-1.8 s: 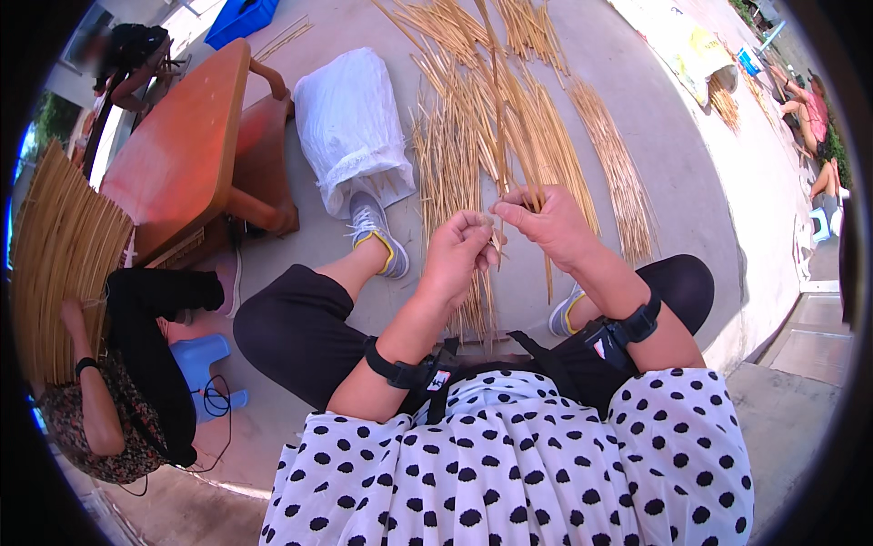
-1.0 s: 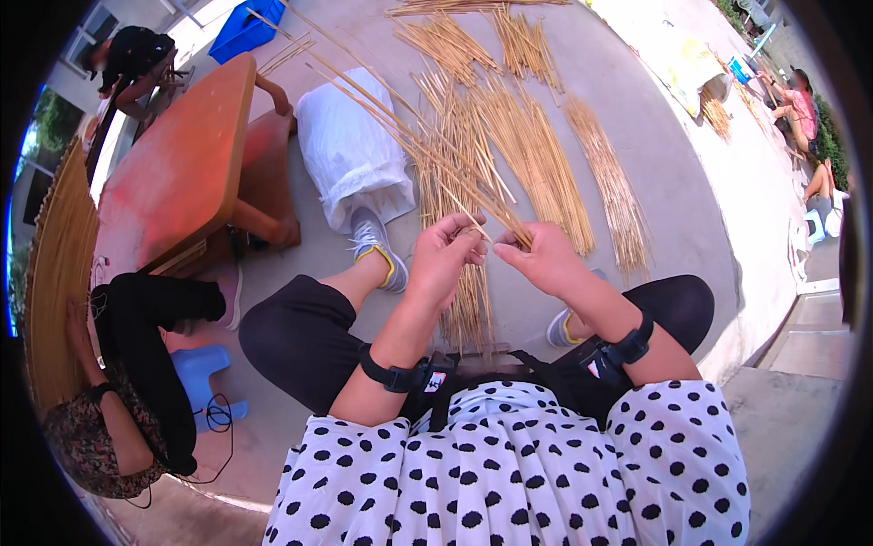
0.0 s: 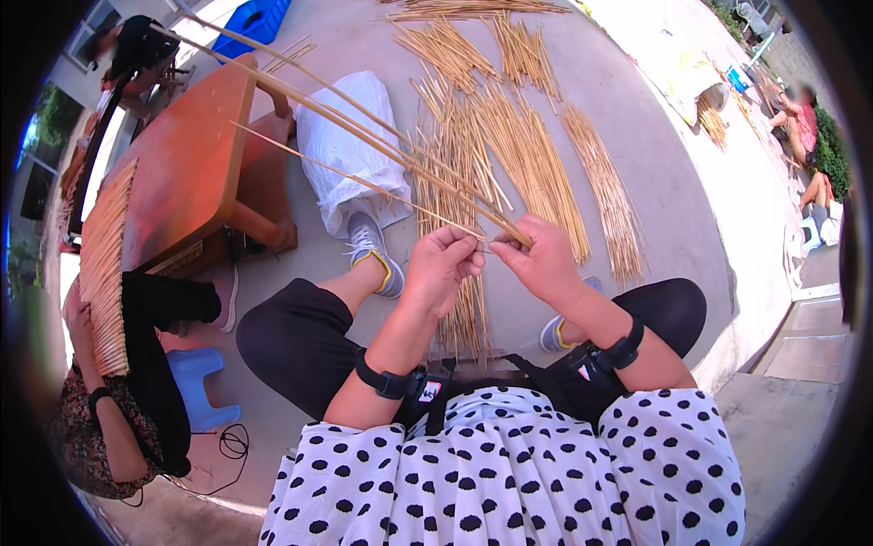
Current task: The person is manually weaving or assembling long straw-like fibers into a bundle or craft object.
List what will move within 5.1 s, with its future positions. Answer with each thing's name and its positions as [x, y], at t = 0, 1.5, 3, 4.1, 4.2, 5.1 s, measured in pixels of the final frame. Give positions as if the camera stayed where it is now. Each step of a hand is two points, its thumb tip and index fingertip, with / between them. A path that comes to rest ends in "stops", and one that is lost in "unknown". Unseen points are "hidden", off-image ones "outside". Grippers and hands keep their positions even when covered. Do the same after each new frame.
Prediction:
bunch of long straw stalks: [382, 141] [433, 128] [426, 131] [499, 135] [481, 141] [514, 117]
single straw stalk: [368, 184] [400, 154] [406, 154] [474, 168] [465, 171] [443, 133]
left hand: [471, 237]/[476, 238] [450, 223]/[458, 220] [467, 238]/[471, 238] [546, 263]/[548, 262] [543, 261]/[544, 260] [530, 241]/[534, 236]
right hand: [498, 248]/[506, 239] [487, 258]/[490, 257] [487, 255]/[490, 254] [565, 287]/[560, 291] [559, 283]/[557, 288] [555, 273]/[554, 273]

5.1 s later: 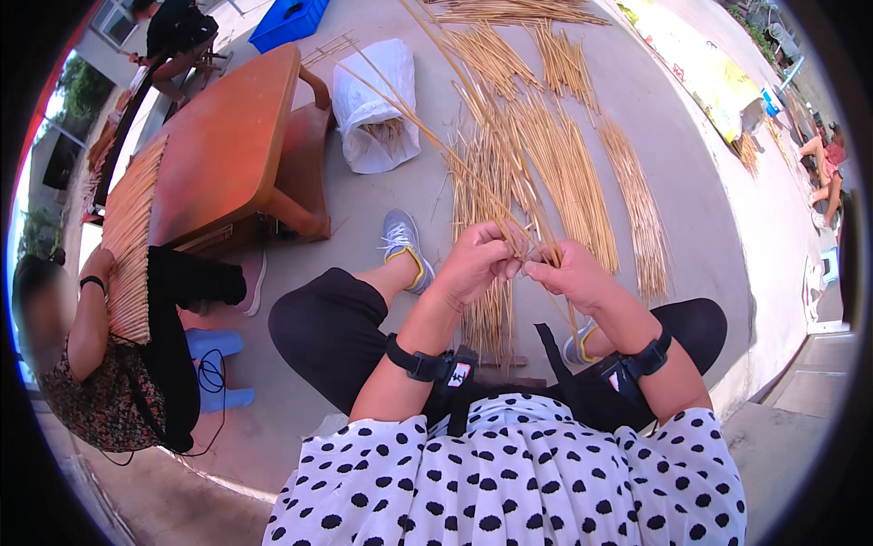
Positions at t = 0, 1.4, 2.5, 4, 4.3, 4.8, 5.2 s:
bunch of long straw stalks: [494, 130] outside outside outside outside hidden hidden
white woven sack: [375, 105] [375, 105] [375, 105] outside outside outside outside
left hand: [501, 235]/[505, 231] outside outside outside outside outside outside
right hand: [520, 263]/[522, 265] outside outside outside outside unknown

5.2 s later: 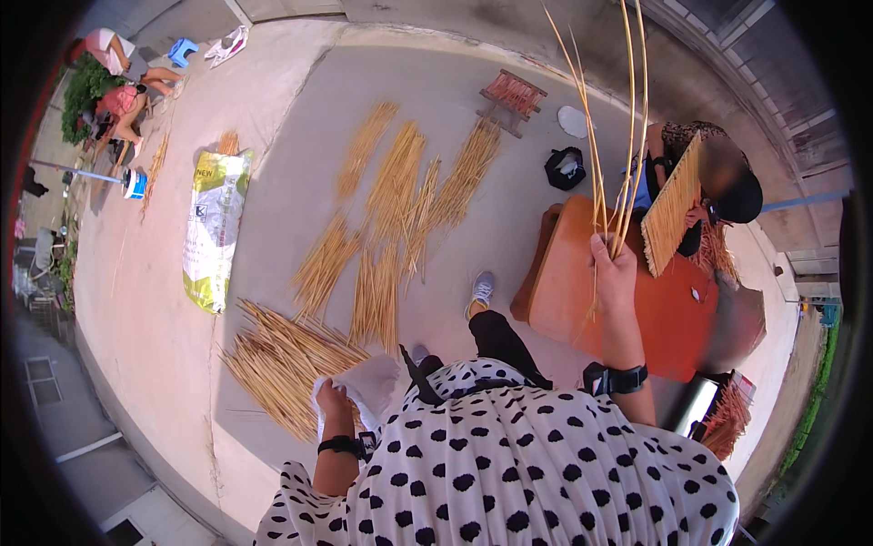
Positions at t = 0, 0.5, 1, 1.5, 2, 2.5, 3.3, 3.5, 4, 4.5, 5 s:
bunch of long straw stalks: [628, 171] outside outside outside outside [401, 3] [406, 70] [407, 77] [446, 27] outside [491, 4]
white woven sack: [362, 393] [413, 239] [430, 158] [415, 99] [467, 58] [529, 91] [498, 136] [495, 147] [511, 128] [527, 119] [530, 121]
left hand: [328, 383]/[328, 380] [382, 228]/[381, 231] [391, 154]/[392, 163] [437, 86]/[440, 98] [495, 57]/[499, 71] [520, 78]/[521, 89] [507, 117]/[509, 128] [506, 128]/[505, 138] [521, 107]/[521, 118] [531, 96]/[530, 108] [537, 100]/[534, 106]
right hand: [593, 240]/[590, 248] outside outside outside outside [427, 4]/[430, 3] [422, 72]/[423, 71] [417, 81]/[418, 81] [450, 35]/[450, 38] [488, 1]/[488, 3] [490, 6]/[491, 8]

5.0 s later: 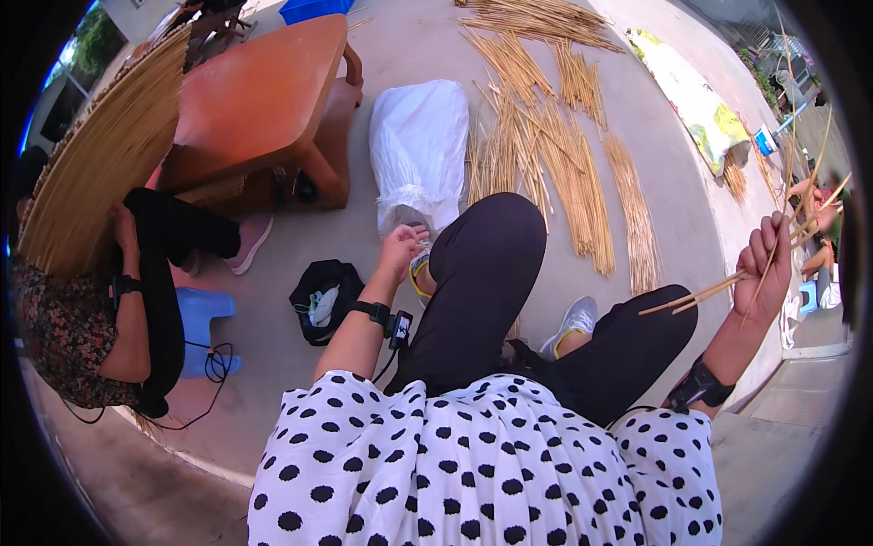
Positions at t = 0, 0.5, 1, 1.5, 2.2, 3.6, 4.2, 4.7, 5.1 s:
bunch of long straw stalks: [791, 225] [705, 113] [697, 133] [698, 142] [688, 124] [672, 125] [653, 115] [635, 101] [642, 94]
single straw stalk: hidden hidden hidden hidden [647, 64] [644, 102] [609, 78] [577, 59] [549, 45]
white woven sack: [419, 153] [415, 130] [425, 134] [442, 129] stops
left hand: [420, 242]/[421, 226] [459, 181]/[453, 187] [465, 202]/[460, 189] [458, 187]/[454, 180] [665, 125]/[662, 124] [647, 122]/[642, 130] [429, 259]/[424, 266] [449, 204]/[444, 200] [587, 76]/[593, 81]
right hand: [784, 222]/[775, 222] [689, 128]/[681, 138] [689, 144]/[681, 153] [680, 156]/[674, 162] [668, 153]/[662, 156] [654, 142]/[647, 149] [639, 137]/[633, 143] [618, 123]/[612, 132] [639, 169]/[629, 174]

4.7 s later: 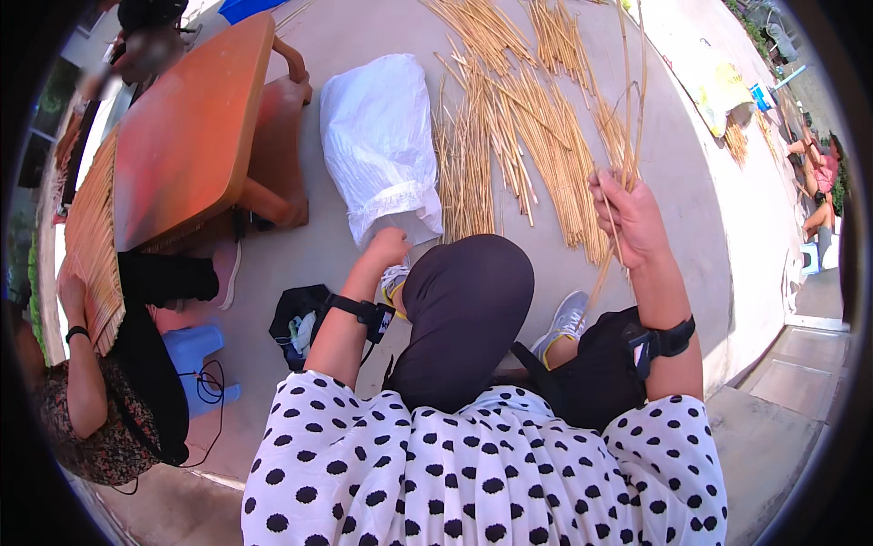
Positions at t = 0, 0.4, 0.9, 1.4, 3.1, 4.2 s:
bunch of long straw stalks: [630, 136] [643, 156] [729, 181] [718, 172] [709, 180] [707, 181]
single straw stalk: [529, 120] [476, 101] [676, 224] [677, 202] [679, 118] [672, 123]
left hand: [407, 242]/[403, 235] [542, 177]/[556, 165] [685, 232]/[673, 253] [678, 246]/[668, 262] [675, 211]/[675, 213] [669, 208]/[667, 208]
right hand: [603, 173]/[593, 182] [619, 280]/[605, 281] [700, 216]/[685, 219] [685, 216]/[670, 219] [675, 230]/[656, 239] [668, 225]/[659, 230]

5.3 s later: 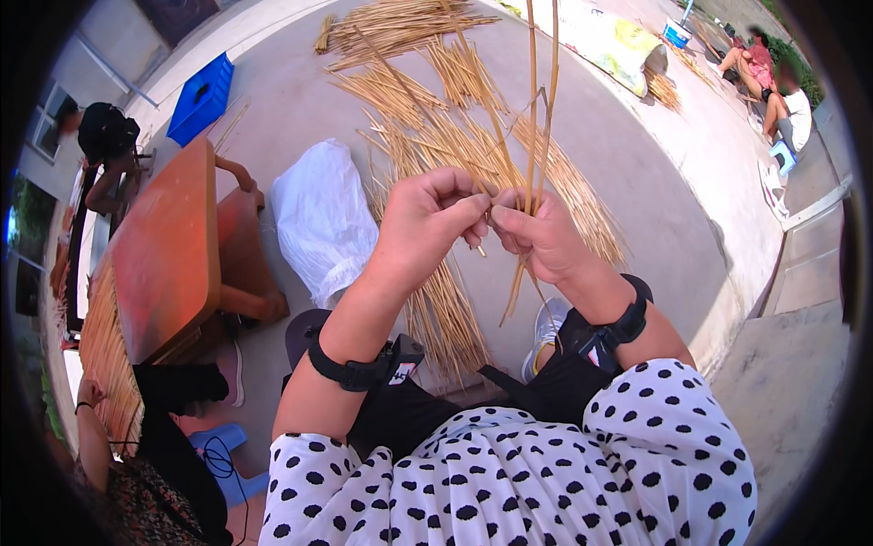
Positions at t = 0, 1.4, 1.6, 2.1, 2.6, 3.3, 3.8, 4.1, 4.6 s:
bunch of long straw stalks: [535, 150] [480, 68] [533, 138] [523, 148] [526, 149] [521, 155] [517, 158] stops
single straw stalk: [436, 130] [431, 94] [439, 129] [427, 120] [425, 126] [423, 124] [430, 120] [427, 131] [425, 120]
left hand: [479, 198]/[484, 198] [463, 192]/[470, 187] [468, 194]/[477, 188] [473, 195]/[483, 190] [473, 196]/[480, 194] [471, 199]/[477, 200] [472, 203]/[477, 209] [462, 208]/[467, 212] [470, 192]/[466, 204]
right hand: [494, 213]/[497, 219] [473, 208]/[476, 203] [488, 204]/[482, 208] [493, 203]/[488, 222] [489, 208]/[488, 220] [489, 209]/[490, 219] [489, 214]/[488, 227] [485, 216]/[481, 231] [483, 211]/[477, 225]

